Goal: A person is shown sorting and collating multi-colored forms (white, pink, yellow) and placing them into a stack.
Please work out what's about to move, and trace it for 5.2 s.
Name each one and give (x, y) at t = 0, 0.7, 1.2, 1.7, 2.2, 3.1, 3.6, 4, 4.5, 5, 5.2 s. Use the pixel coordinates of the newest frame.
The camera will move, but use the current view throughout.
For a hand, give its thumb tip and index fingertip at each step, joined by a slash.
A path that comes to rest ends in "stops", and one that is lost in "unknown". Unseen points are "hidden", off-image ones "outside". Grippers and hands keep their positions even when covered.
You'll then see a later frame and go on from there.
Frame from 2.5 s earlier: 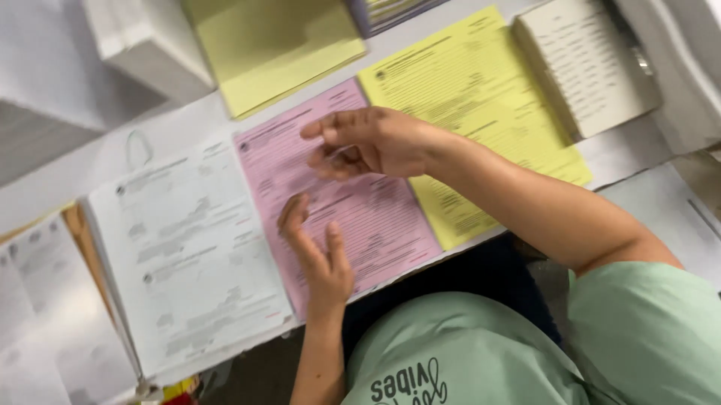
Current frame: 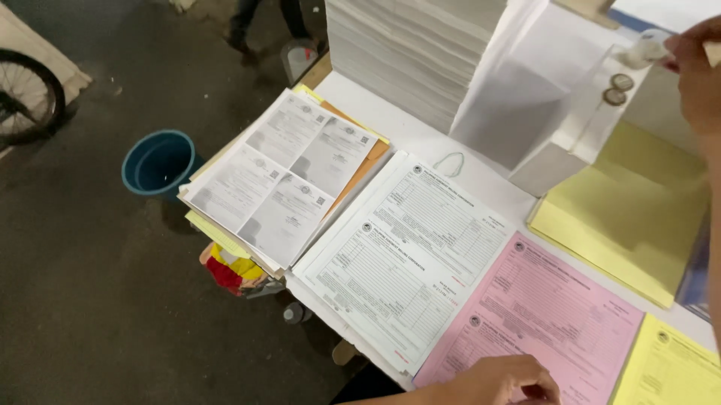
white invoice form: (403, 259) (403, 259) (403, 259) (403, 259) (403, 259) (403, 259) (403, 259) (403, 259) (403, 259) (403, 259) (455, 247)
left hand: outside outside outside outside/(461, 392) outside outside/(454, 374) (377, 321)/(395, 332) (451, 373)/(476, 313) (516, 360)/(508, 287) (335, 290)/(352, 307) (332, 288)/(344, 305)
right hand: (668, 70)/(681, 60) outside outside outside outside/(519, 384) outside/(477, 347) outside/(385, 371) outside/(461, 336) outside/(500, 344) (435, 308)/(453, 315) (407, 325)/(421, 286)

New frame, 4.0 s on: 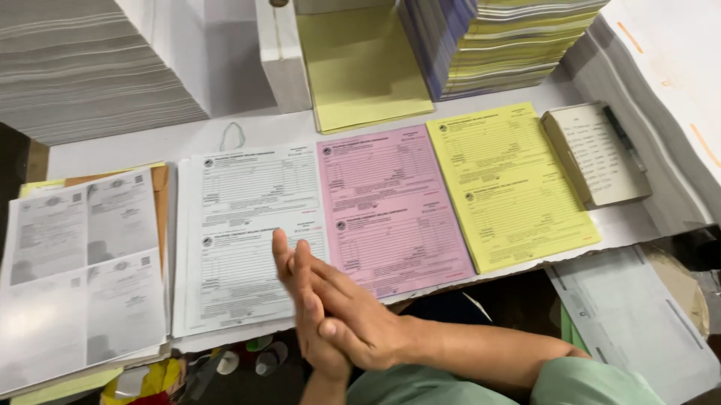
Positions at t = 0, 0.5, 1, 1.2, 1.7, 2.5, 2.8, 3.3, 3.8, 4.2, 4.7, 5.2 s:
white invoice form: (257, 225) (257, 225) (257, 225) (264, 211) (258, 206) (385, 179) (381, 175) (379, 172) (380, 182) (436, 181) (470, 166) (475, 163)
white invoice form: hidden hidden hidden hidden hidden (274, 212) (279, 217) (271, 213) (270, 211) (308, 193) (355, 197) (350, 195)
pink invoice form: (394, 211) (394, 211) (394, 211) (394, 211) (394, 211) (394, 211) (394, 211) (378, 250) (385, 242) (482, 158) (529, 161) (532, 158)
pink invoice form: hidden hidden hidden hidden hidden hidden hidden hidden hidden (379, 227) (379, 227) (416, 230)
left hand: (307, 302)/(293, 245) (329, 248)/(294, 206) (180, 343)/(220, 337) (183, 343)/(217, 342) (295, 296)/(279, 280) (283, 288)/(280, 279) (266, 271)/(256, 269) (251, 262)/(216, 244) (266, 254)/(261, 237) (340, 247)/(347, 222) (388, 265)/(386, 261) (384, 262)/(375, 262)
right hand: (322, 323)/(295, 271) (364, 297)/(326, 247) (301, 268)/(318, 258) (302, 299)/(279, 263) (305, 248)/(308, 247) (421, 246)/(422, 245) (415, 246)/(405, 237) (412, 260)/(412, 244) (414, 247)/(419, 242) (494, 234)/(464, 224) (527, 248)/(525, 231) (525, 244)/(516, 221)

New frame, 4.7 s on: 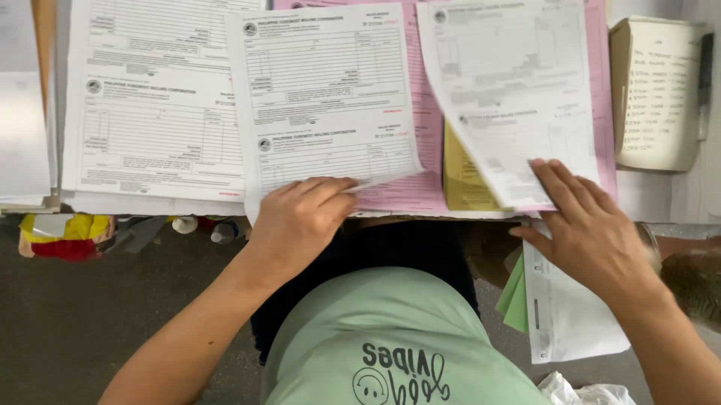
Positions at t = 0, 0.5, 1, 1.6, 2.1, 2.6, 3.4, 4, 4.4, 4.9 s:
white invoice form: (513, 96) (522, 96) (509, 59) hidden hidden hidden hidden hidden hidden hidden
white invoice form: (327, 101) (320, 95) (256, 56) (479, 114) (474, 110) (485, 107) (476, 136) (428, 150) hidden hidden
white invoice form: (152, 96) (152, 96) (152, 96) (152, 96) (152, 96) (152, 96) (152, 96) (152, 96) (152, 96) (216, 101)
pink invoice form: (603, 113) (612, 113) (619, 132) hidden hidden hidden hidden hidden hidden hidden
pink invoice form: (411, 186) (398, 179) (337, 91) (583, 165) (575, 156) (584, 149) hidden hidden hidden hidden
yellow invoice form: (464, 180) (464, 180) (547, 153) hidden hidden hidden hidden hidden hidden hidden
bunch of collated white, pink and yellow forms: hidden hidden hidden (583, 46) (572, 50) (609, 39) (542, 51) (502, 77) (566, 92) (571, 90)
left hand: (350, 209)/(349, 203) (345, 206)/(335, 200) (281, 143)/(277, 128) (490, 195)/(499, 177) (511, 190)/(511, 187) (495, 181)/(539, 154) (496, 203)/(500, 193) (501, 190)/(497, 189) (292, 188)/(304, 177) (206, 216)/(201, 196)
right hand: (532, 225)/(540, 203) (533, 222)/(536, 190) (571, 194)/(574, 182) (627, 141)/(620, 114) (624, 125)/(608, 94) (641, 123)/(641, 84) (577, 155)/(567, 122) (536, 208)/(528, 165) (589, 184)/(588, 187) unknown

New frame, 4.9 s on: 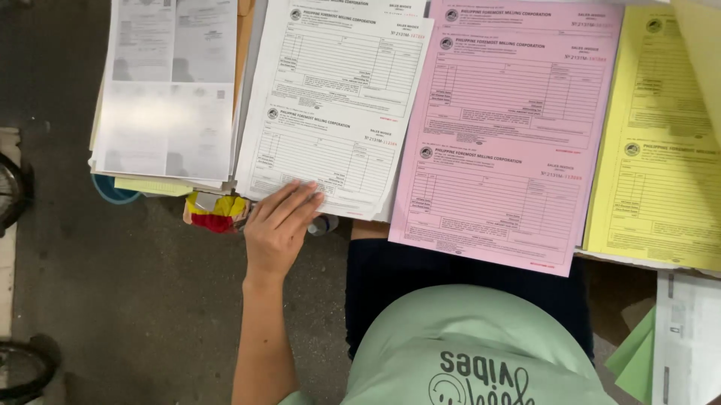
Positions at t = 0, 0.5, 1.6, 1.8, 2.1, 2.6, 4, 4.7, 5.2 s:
white invoice form: (336, 113) (392, 107) (467, 64) (505, 77) (569, 99) (538, 195) hidden hidden hidden
white invoice form: hidden (286, 101) (286, 101) (286, 101) (286, 101) (286, 101) (304, 96) (311, 116) (427, 131)
pink invoice form: (501, 146) (501, 146) (535, 158) (616, 102) outside hidden hidden hidden hidden
bunch of collated white, pink and yellow forms: outside outside outside outside outside (650, 105) hidden hidden (717, 136)
left hand: (319, 211)/(318, 194) (409, 217)/(450, 206) (443, 180)/(418, 146) (423, 146)/(386, 58) (581, 212)/(611, 186) (609, 226)/(613, 219) (295, 202)/(293, 181) (277, 181)/(266, 165) (431, 237)/(434, 229)

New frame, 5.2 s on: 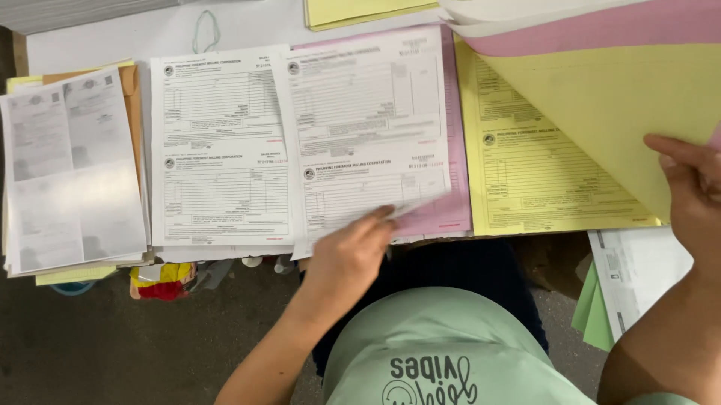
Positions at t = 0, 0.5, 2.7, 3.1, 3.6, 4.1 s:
white invoice form: (366, 141) (338, 80) hidden hidden hidden hidden
white invoice form: (220, 152) (220, 152) (277, 131) (355, 130) (357, 88) (444, 114)
pink invoice form: (451, 202) (395, 64) hidden hidden hidden hidden
bunch of collated white, pink and yellow forms: (608, 90) (665, 54) (590, 80) (619, 84) (615, 90) (635, 59)
left hand: (392, 235)/(393, 228) (391, 168)/(399, 128) (326, 208)/(342, 184) (405, 226)/(402, 217) (357, 188)/(346, 180) (491, 193)/(522, 162)
right hand: (668, 153)/(653, 143) outside (667, 160)/(658, 152) (667, 156)/(658, 152) (651, 153)/(643, 147) outside

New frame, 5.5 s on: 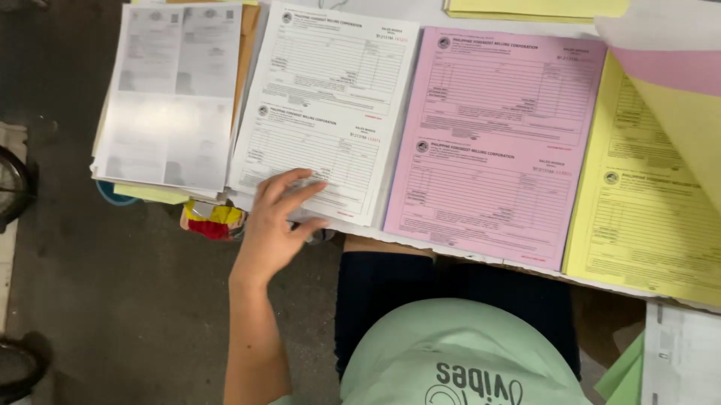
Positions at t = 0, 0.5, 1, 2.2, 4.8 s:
white invoice form: (321, 113) (328, 113) (422, 135) (509, 197) hidden
white invoice form: hidden hidden (305, 96) (305, 96) (406, 134)
bunch of collated white, pink and yellow forms: hidden hidden (717, 153) (694, 128) hidden
left hand: (331, 221)/(329, 183) (305, 210)/(305, 197) (477, 251)/(497, 228) (595, 234)/(611, 224) (460, 241)/(467, 227)

